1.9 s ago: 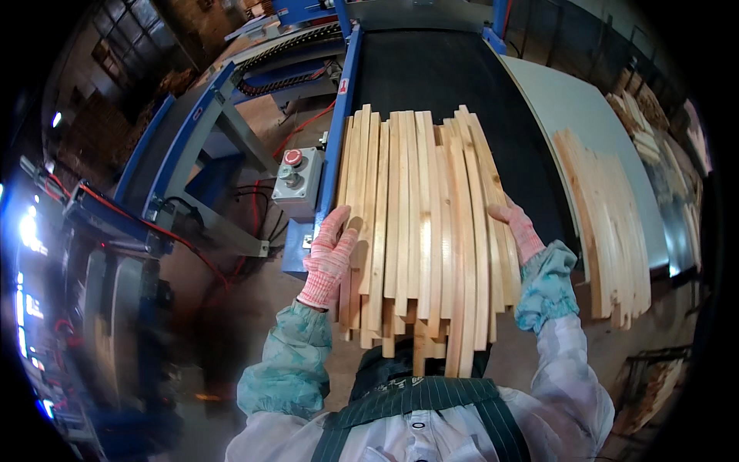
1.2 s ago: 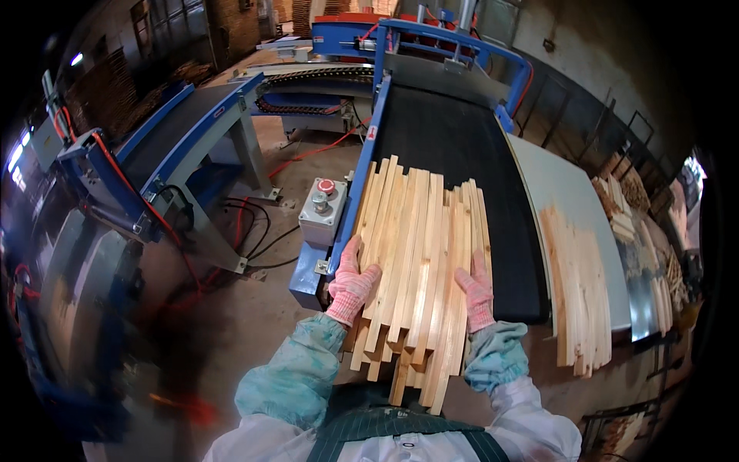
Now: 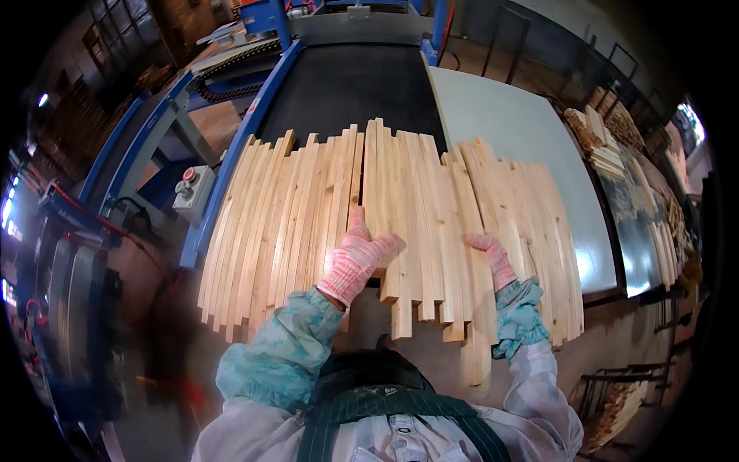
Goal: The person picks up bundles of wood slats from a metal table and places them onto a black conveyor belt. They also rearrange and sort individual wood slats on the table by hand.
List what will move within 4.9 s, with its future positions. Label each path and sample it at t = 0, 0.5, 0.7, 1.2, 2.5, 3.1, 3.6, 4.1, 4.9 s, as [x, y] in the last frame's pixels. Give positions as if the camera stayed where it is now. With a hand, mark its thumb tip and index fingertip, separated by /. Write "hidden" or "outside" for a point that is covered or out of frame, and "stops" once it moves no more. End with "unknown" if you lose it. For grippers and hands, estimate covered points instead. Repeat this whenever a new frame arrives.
bundle of pale wood slats: [425, 229] [431, 231] [430, 235] [418, 230] [415, 73] [415, 73] [415, 73] [415, 73] hidden
left hand: [396, 237]/[367, 212] [394, 250]/[379, 254] [391, 249]/[378, 230] [350, 238]/[342, 215] [285, 244]/[274, 207] [433, 307]/[422, 272] [518, 293]/[496, 260] [497, 282]/[475, 255] [330, 461]/[311, 448]
right hand: [471, 240]/[460, 235] [476, 238]/[470, 224] [460, 229]/[464, 218] [458, 225]/[469, 218] [497, 266]/[522, 238] [516, 242]/[516, 222] [553, 227]/[563, 213] [541, 225]/[551, 208] [366, 389]/[364, 345]

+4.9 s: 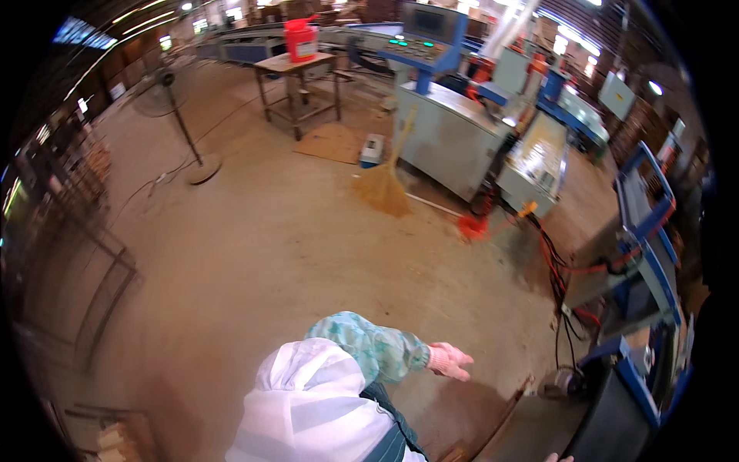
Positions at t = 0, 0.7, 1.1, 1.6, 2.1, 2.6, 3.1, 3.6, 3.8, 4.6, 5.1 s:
left hand: [465, 378]/[468, 360] [372, 380]/[377, 365] [341, 425]/[357, 411] [345, 438]/[363, 426] outside/[349, 460] outside outside unknown
right hand: [555, 454]/[571, 458] outside outside outside outside outside outside outside outside unknown

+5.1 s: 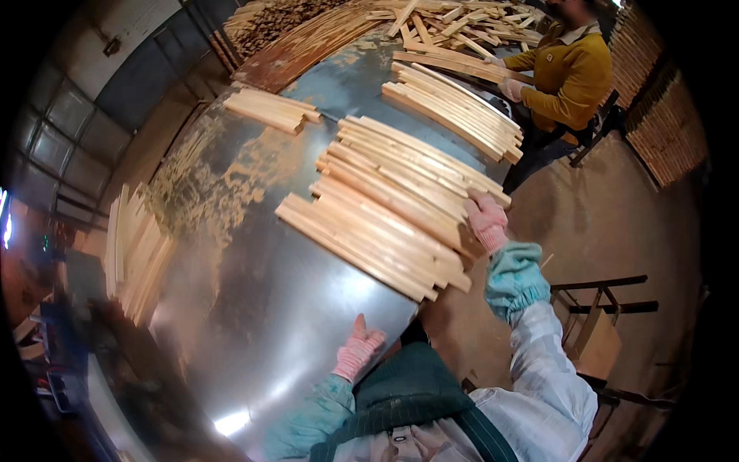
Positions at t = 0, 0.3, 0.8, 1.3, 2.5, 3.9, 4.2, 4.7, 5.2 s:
broad bundle of uneven wood slats: [387, 208] [376, 211] [367, 257] [286, 359] [254, 378] stops
handful of long wood slats: hidden hidden hidden hidden [263, 390] [257, 361] [169, 355] [156, 334] [130, 291]
left hand: [380, 335]/[356, 317] [401, 304]/[367, 295] [379, 347]/[337, 330] [300, 427]/[272, 409] outside [194, 424]/[194, 413] [187, 412]/[186, 399] [141, 345]/[140, 336] [119, 276]/[116, 265]
right hand: [468, 201]/[471, 190] [430, 162]/[443, 146] [426, 222]/[444, 212] [326, 336]/[346, 318] [285, 401]/[287, 376] [270, 391]/[285, 375] [182, 379]/[193, 359] [170, 363]/[173, 343] [135, 289]/[131, 280]

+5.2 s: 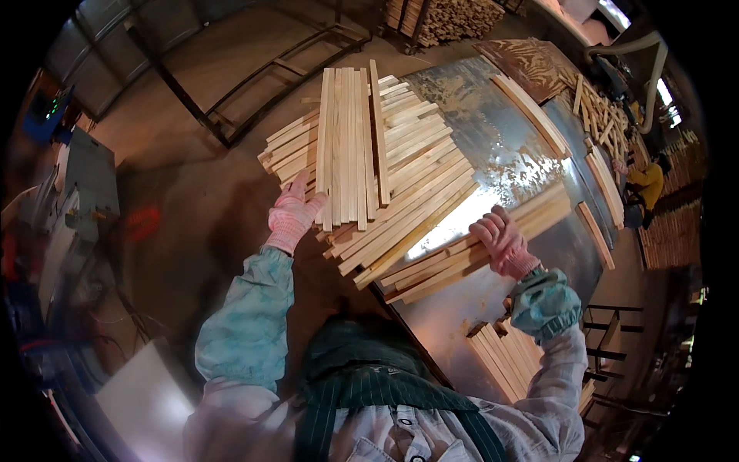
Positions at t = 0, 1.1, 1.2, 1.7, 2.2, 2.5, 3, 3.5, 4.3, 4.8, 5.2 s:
handful of long wood slats: [479, 245] [387, 193] [392, 192] [394, 202] [390, 204] [394, 185] [372, 138] [372, 138] hidden hidden hidden
narrow flat bundle of wood slats: [351, 144] [341, 145] [340, 143] [340, 148] [338, 147] [339, 142] [317, 131] [275, 62] [350, 22] [413, 50] [440, 90]
left hand: [322, 197]/[301, 173] [327, 142]/[316, 126] [327, 141]/[316, 127] [330, 141]/[316, 127] [327, 136]/[314, 126] [316, 141]/[313, 128] [314, 154]/[316, 142] [261, 88]/[276, 75] [337, 34]/[358, 34] [408, 54]/[425, 65] [429, 88]/[448, 103]
right hand: [486, 244]/[480, 228] [392, 176]/[391, 181] [399, 171]/[401, 176] [418, 179]/[417, 174] [407, 204]/[421, 199] [376, 175]/[394, 161] [316, 153]/[352, 147] [260, 98]/[299, 102] [330, 37]/[355, 61] [399, 64]/[404, 90] [415, 93]/[406, 115]

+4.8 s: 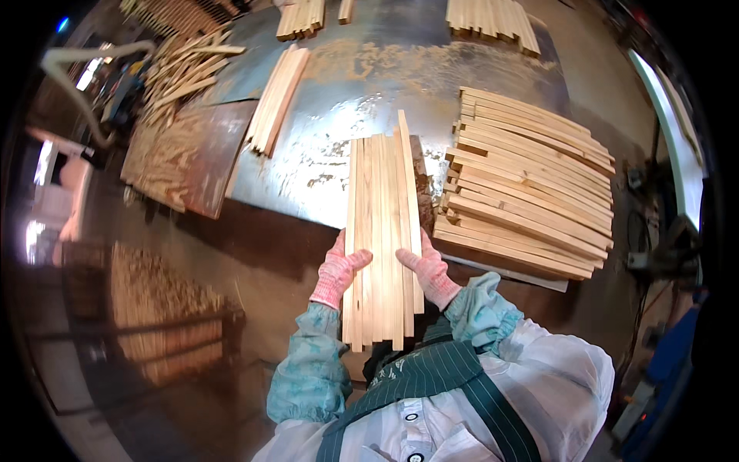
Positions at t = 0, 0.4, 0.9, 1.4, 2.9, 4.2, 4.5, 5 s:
narrow flat bundle of wood slats: [382, 237] [383, 184] [415, 181] [409, 167] stops
small bundle of wood slats: [277, 98] [277, 98] [277, 98] [277, 98] [301, 149] [421, 176] [418, 182] [427, 189]
left hand: [368, 253]/[350, 227] [369, 209]/[362, 181] [407, 205]/[392, 177] [383, 167]/[377, 156] [293, 194]/[280, 170] [435, 201]/[406, 160] [414, 190]/[393, 178] [418, 196]/[403, 189]
right hand: [398, 252]/[416, 226] [392, 221]/[419, 215] [417, 291]/[440, 286] [396, 298]/[401, 297] [288, 46]/[292, 55] [480, 331]/[488, 323] [463, 318]/[469, 311] [462, 297]/[470, 289]

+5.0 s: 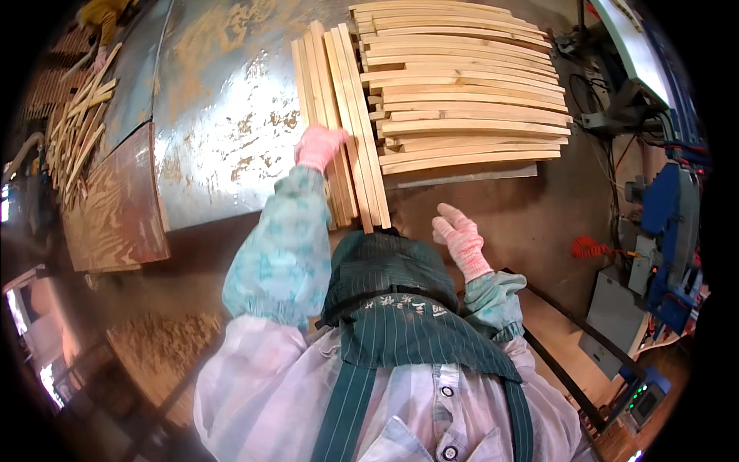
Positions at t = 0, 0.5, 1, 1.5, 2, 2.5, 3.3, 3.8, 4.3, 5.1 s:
small bundle of wood slats: [351, 125] [342, 130] [350, 97] [324, 97] stops
left hand: [345, 139]/[326, 137] [320, 121]/[312, 115] [423, 86]/[389, 59] [606, 145]/[607, 121] [609, 81]/[597, 64] outside outside outside outside outside
right hand: [435, 221]/[439, 208] [427, 230]/[431, 219] [504, 231]/[502, 226] [595, 186]/[589, 182] [652, 109]/[652, 105] outside outside outside outside outside

